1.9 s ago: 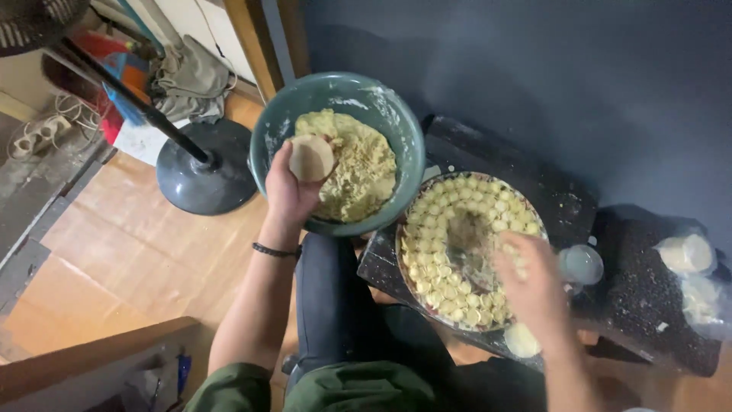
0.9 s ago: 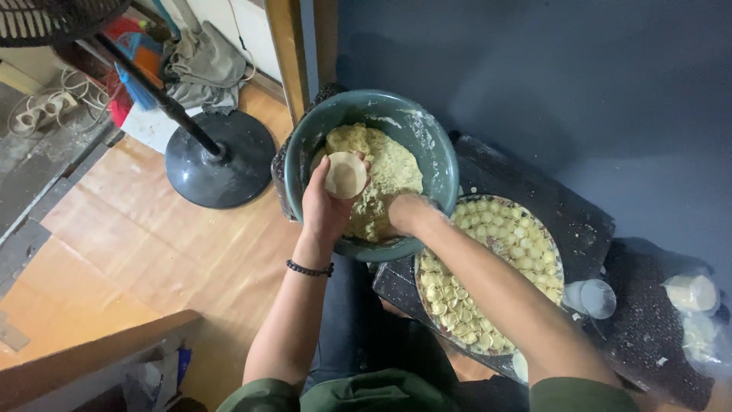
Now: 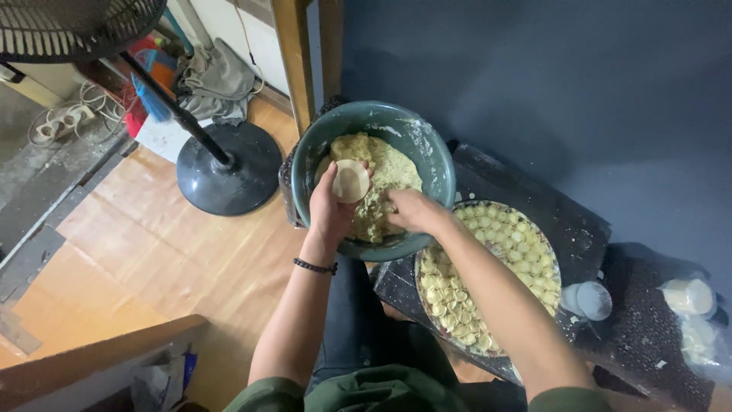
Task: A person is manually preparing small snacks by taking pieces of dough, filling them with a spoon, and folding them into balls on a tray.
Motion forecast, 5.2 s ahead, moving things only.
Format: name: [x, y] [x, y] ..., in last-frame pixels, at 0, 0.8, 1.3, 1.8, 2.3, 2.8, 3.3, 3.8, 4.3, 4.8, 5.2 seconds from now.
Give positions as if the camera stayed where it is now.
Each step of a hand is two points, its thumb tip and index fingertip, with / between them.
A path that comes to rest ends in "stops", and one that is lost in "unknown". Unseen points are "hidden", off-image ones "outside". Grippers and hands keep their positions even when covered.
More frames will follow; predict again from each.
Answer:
round dumpling wrapper: [350, 181] [348, 184] [353, 182] [390, 226] [471, 296] [465, 305] [475, 320] [476, 315] [493, 313] [490, 309] [477, 303]
small lump of dough filling: hidden hidden hidden [512, 305] [518, 323] [523, 340] [529, 357] [537, 354] [546, 351] [556, 347] [553, 343]
left hand: [332, 161]/[350, 158] [332, 163]/[346, 162] [336, 160]/[350, 160] [378, 202]/[388, 199] [472, 279]/[473, 281] [466, 291]/[464, 290] [479, 302]/[479, 302] [478, 299]/[478, 298] [499, 296]/[495, 293] [493, 290]/[491, 289] [477, 285]/[484, 285]
right hand: [394, 215]/[393, 212] [394, 195]/[393, 199] [420, 177]/[409, 211] [513, 280]/[508, 294] [537, 321]/[529, 332] [552, 324]/[539, 350] [530, 341]/[529, 342] [558, 340]/[548, 367] [582, 334]/[569, 366] [562, 331]/[551, 332] [561, 331]/[557, 333]

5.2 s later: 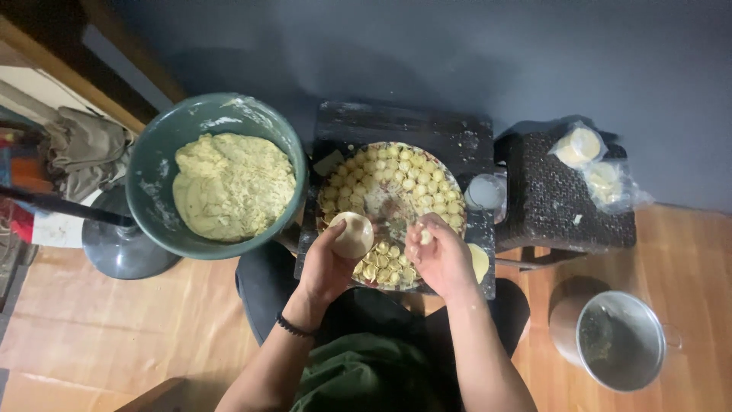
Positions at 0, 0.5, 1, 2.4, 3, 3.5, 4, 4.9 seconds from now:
round dumpling wrapper: [352, 235] [340, 238] [309, 245] [312, 237] [280, 246] [277, 248] [308, 236] [356, 235]
small lump of dough filling: [426, 236] hidden hidden [331, 200] hidden hidden hidden [437, 243]
left hand: [340, 219]/[357, 215] [325, 223]/[340, 221] [298, 225]/[309, 230] [299, 219]/[307, 225] [268, 226]/[283, 231] [265, 224]/[279, 229] [300, 218]/[305, 223] [347, 221]/[358, 219]
right hand: [429, 222]/[424, 226] [345, 186]/[346, 194] [277, 166]/[288, 172] [331, 189]/[319, 189] [283, 183]/[283, 184] [288, 185]/[279, 181] [372, 217]/[365, 185] [434, 232]/[425, 226]

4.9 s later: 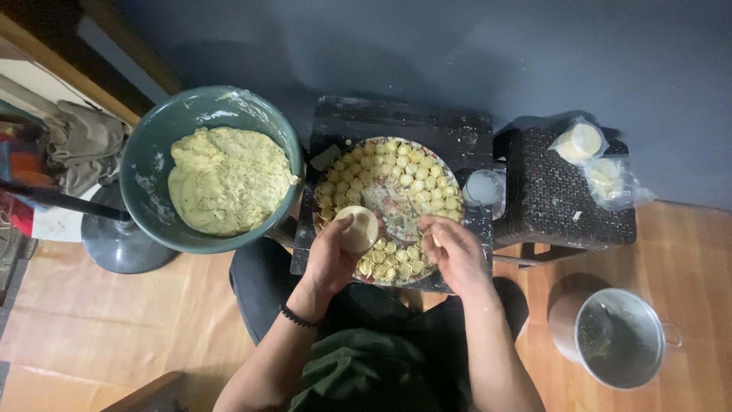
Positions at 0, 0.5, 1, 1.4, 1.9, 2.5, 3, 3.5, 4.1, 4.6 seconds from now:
round dumpling wrapper: [357, 229] [365, 226] [381, 221] [383, 219] [383, 221] [387, 229] [387, 236] stops
small lump of dough filling: [438, 238] [444, 228] [397, 229] [391, 225] [387, 224] [390, 237] [390, 238] [385, 234] hidden hidden
left hand: [348, 214]/[359, 213] [357, 211]/[363, 212] [374, 212]/[383, 215] [375, 214]/[385, 223] [385, 217]/[393, 221] [381, 230]/[390, 221] [397, 241]/[394, 223] [386, 233]/[390, 215] [395, 238]/[390, 221] [400, 242]/[398, 233]
right hand: [435, 227]/[426, 220] [456, 209]/[431, 233] [388, 236]/[395, 216] [391, 238]/[391, 214] [405, 237]/[409, 210] [401, 234]/[401, 230] [402, 235]/[396, 228] [399, 246]/[403, 239] [400, 244]/[402, 235] [402, 245]/[393, 233]

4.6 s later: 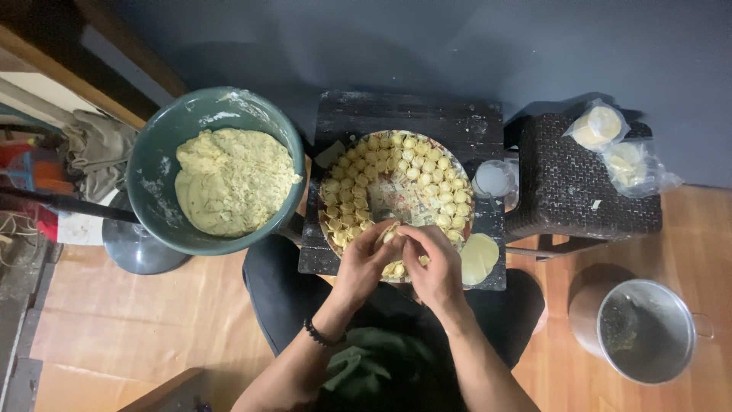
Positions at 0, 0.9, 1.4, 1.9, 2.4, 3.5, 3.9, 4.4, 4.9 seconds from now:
round dumpling wrapper: [391, 235] [392, 237] [390, 240] [395, 246] [393, 240] [404, 272] [408, 266] [410, 271] [409, 283]
left hand: [404, 239]/[402, 229] [394, 240]/[393, 224] [390, 242]/[393, 229] [402, 251]/[404, 234] [396, 237]/[400, 225] [403, 292]/[406, 251] [408, 285]/[415, 252] [409, 289]/[418, 254] [437, 316]/[441, 245]
right hand: [406, 241]/[396, 229] [405, 248]/[407, 242] [412, 252]/[403, 236] [410, 252]/[407, 240] [414, 248]/[415, 229] [422, 267]/[417, 256] [417, 279]/[421, 259] [426, 277]/[429, 265] [424, 291]/[422, 272]

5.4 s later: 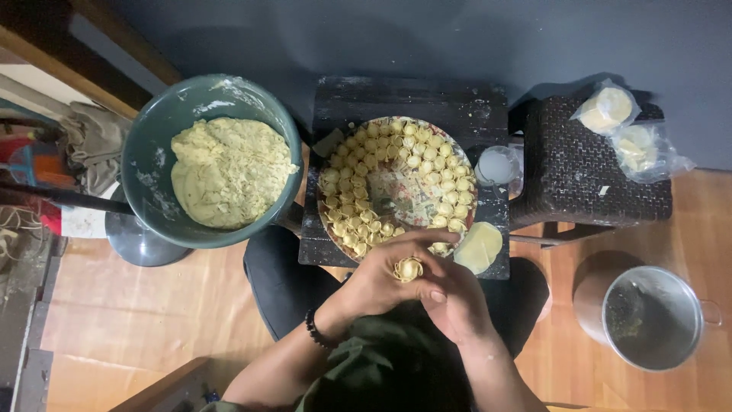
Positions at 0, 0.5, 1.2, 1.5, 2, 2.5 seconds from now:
left hand: [442, 302]/[436, 283] [441, 293]/[423, 281] [440, 292]/[424, 272] [442, 294]/[420, 272] [442, 296]/[431, 267] [448, 301]/[430, 280]
right hand: [433, 271]/[416, 256] [435, 283]/[404, 250] [434, 277]/[408, 233] [429, 277]/[405, 236] [433, 278]/[405, 244] [413, 282]/[407, 268]

